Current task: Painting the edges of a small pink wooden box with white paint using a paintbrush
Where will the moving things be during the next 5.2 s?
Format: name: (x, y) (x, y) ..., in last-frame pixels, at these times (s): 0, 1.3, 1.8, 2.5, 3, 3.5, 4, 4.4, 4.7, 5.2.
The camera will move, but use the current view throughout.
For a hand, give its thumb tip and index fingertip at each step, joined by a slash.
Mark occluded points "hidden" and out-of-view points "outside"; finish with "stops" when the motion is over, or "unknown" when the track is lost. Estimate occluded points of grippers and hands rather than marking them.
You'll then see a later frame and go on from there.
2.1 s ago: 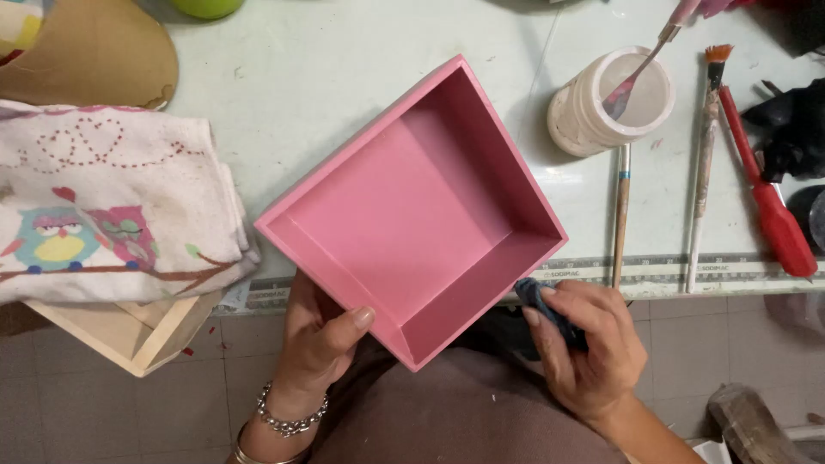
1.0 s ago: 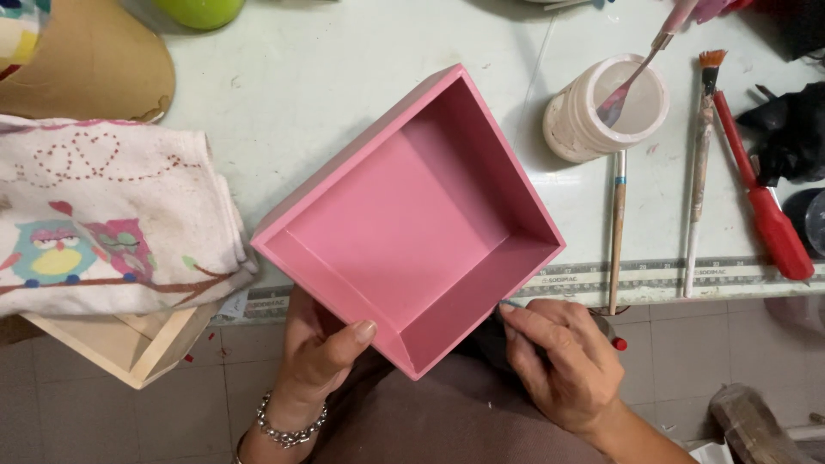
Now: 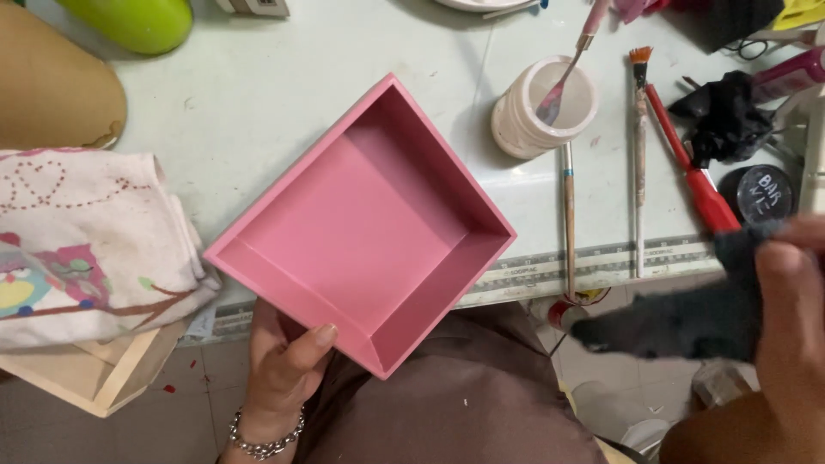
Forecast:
blue cloth rag: (703, 313) (641, 204) stops
wooden paintbrush with blue band: (570, 213) (675, 346) (608, 343) (578, 361) (608, 328) (608, 324) (588, 351) (578, 364) (702, 200) (625, 122)
left hand: (330, 328)/(309, 269) (324, 321)/(307, 259) (323, 321)/(304, 259) (323, 317)/(305, 254) (318, 308)/(305, 250) (316, 305)/(306, 258) (321, 303)/(308, 250) (321, 306)/(306, 245) (323, 310)/(306, 246) (319, 308)/(300, 235)
right hand: (779, 243)/(765, 240) (653, 327)/(659, 315) (570, 319)/(565, 296) (545, 349)/(538, 326) (572, 312)/(566, 289) (572, 303)/(565, 285) (552, 333)/(546, 315) (550, 351)/(541, 332) (645, 163)/(654, 153) (576, 102)/(584, 99)

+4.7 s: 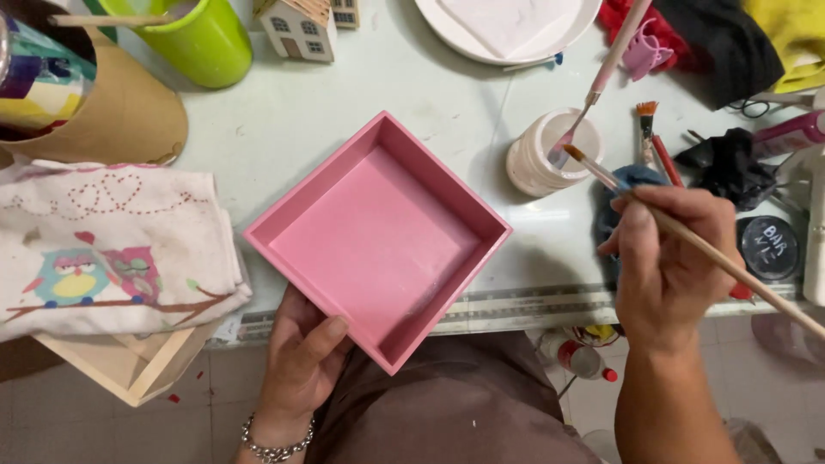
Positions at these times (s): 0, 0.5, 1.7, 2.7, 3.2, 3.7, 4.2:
wooden paintbrush with blue band: (693, 240) (625, 167) (597, 332) (546, 387) (505, 426) (503, 429) (510, 415)
right hand: (641, 203)/(650, 195) (582, 147)/(588, 145) (568, 313)/(578, 314) (518, 374)/(530, 367) (485, 409)/(495, 406) (481, 421)/(488, 409) (493, 415)/(501, 403)

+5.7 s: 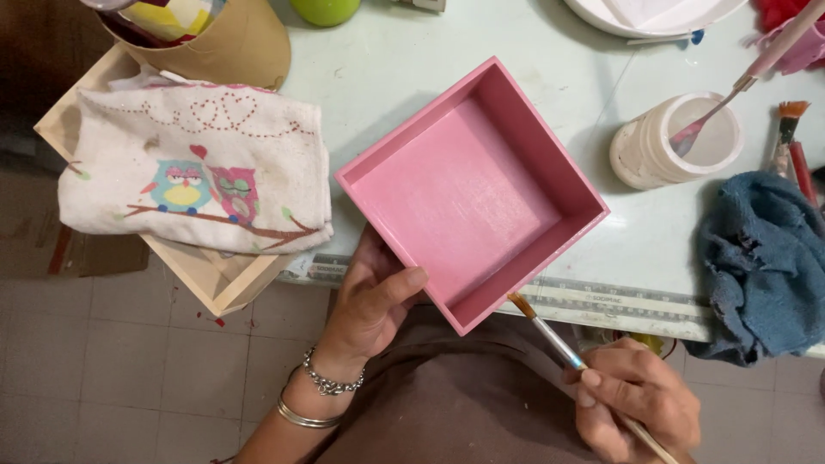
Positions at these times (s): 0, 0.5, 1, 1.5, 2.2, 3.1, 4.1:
pink wooden box: (473, 195) (473, 196) (470, 196) (466, 199) (495, 217) (490, 222) (506, 222)
wooden paintbrush with blue band: (603, 393) (611, 402) (629, 383) (708, 334) (715, 309) (736, 239) (709, 244)
left hand: (421, 274)/(409, 203) (422, 274)/(412, 207) (423, 276)/(409, 206) (422, 278)/(408, 214) (409, 271)/(442, 237) (422, 281)/(444, 228) (453, 284)/(463, 227)
right hand: (574, 390)/(586, 388) (583, 393)/(592, 389) (603, 368)/(613, 363) (681, 307)/(685, 306) (624, 348)/(691, 299) (607, 316)/(707, 219) (607, 310)/(688, 238)

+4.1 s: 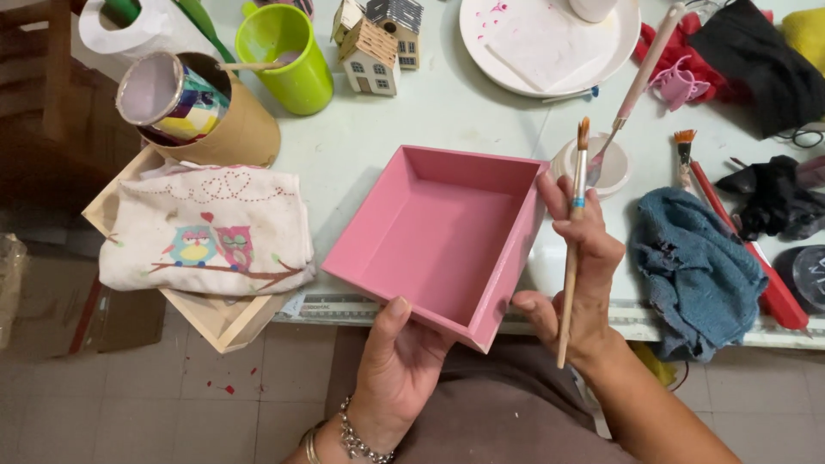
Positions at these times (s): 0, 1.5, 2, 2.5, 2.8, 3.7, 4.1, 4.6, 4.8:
pink wooden box: (436, 245) (461, 240) (444, 224) (433, 224) stops
wooden paintbrush with blue band: (572, 242) (715, 275) (727, 331) (655, 350) (651, 348) (658, 327) (672, 323) (626, 341) (639, 330)
left hand: (402, 299)/(415, 256) (426, 328)/(426, 256) (423, 316)/(419, 257) (431, 325)/(419, 277) (432, 325)/(421, 277) (430, 328)/(417, 278) (430, 328)/(415, 278) (426, 321)/(411, 266) (426, 320)/(411, 264)
right hand: (512, 302)/(560, 240) (668, 262)/(679, 257) (711, 297)/(721, 262) (634, 333)/(649, 329) (620, 324)/(626, 317) (631, 309)/(635, 308) (646, 303)/(654, 305) (604, 320)/(612, 316) (616, 312)/(626, 311)

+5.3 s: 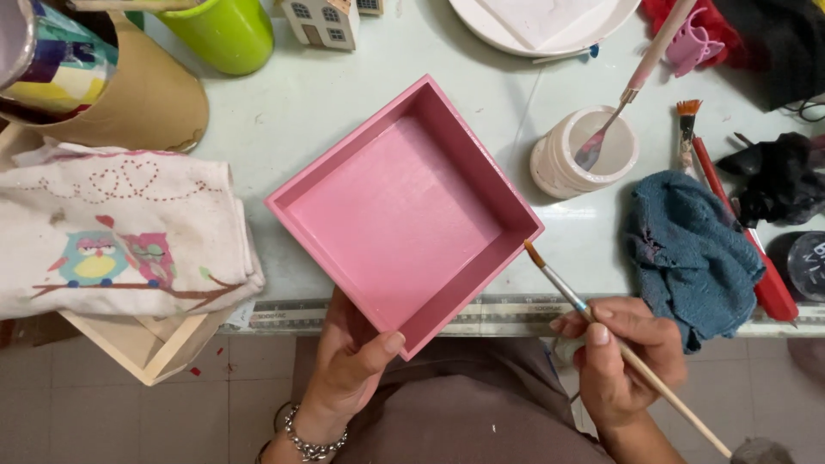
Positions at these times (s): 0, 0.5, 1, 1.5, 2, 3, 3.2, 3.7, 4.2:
wooden paintbrush with blue band: (624, 349) (613, 372) (776, 258) (675, 165) (696, 324) (561, 374) (558, 376) (535, 396) (507, 421)
left hand: (398, 335)/(379, 264) (399, 336)/(384, 271) (398, 340)/(382, 279) (396, 341)/(374, 261) (398, 332)/(383, 262) (385, 328)/(368, 253) (382, 328)/(367, 251) (379, 329)/(366, 254) (387, 329)/(372, 261)
right hand: (597, 333)/(604, 323) (583, 347)/(588, 342) (724, 224)/(720, 215) (628, 144)/(627, 142) (675, 323)/(683, 303) (548, 376)/(556, 361) (550, 379)/(558, 361) (522, 403)/(529, 385) (497, 419)/(499, 404)

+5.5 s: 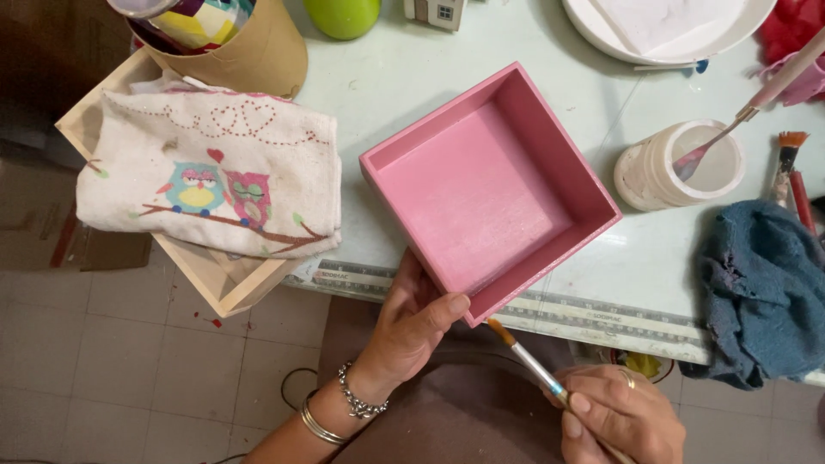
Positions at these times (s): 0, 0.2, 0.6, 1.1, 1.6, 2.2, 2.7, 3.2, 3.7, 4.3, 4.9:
wooden paintbrush with blue band: (583, 415) (590, 406) (595, 395) (606, 388) (587, 408) (605, 387) (625, 376) (688, 358) (703, 357) (722, 351) (692, 387)
left hand: (464, 299)/(455, 246) (463, 299)/(453, 241) (465, 303)/(451, 241) (464, 303)/(451, 243) (463, 303)/(453, 238) (464, 302)/(453, 242) (464, 303)/(450, 236) (466, 306)/(454, 239) (470, 308)/(458, 240) (472, 314)/(455, 241) (476, 317)/(466, 257)
right hand: (567, 408)/(573, 395) (566, 398)/(577, 382) (576, 392)/(592, 379) (589, 383)/(594, 372) (573, 401)/(574, 394) (586, 387)/(592, 373) (606, 366)/(611, 355) (667, 334)/(671, 327) (678, 337)/(680, 329) (698, 326)/(700, 322) (665, 361)/(665, 355)

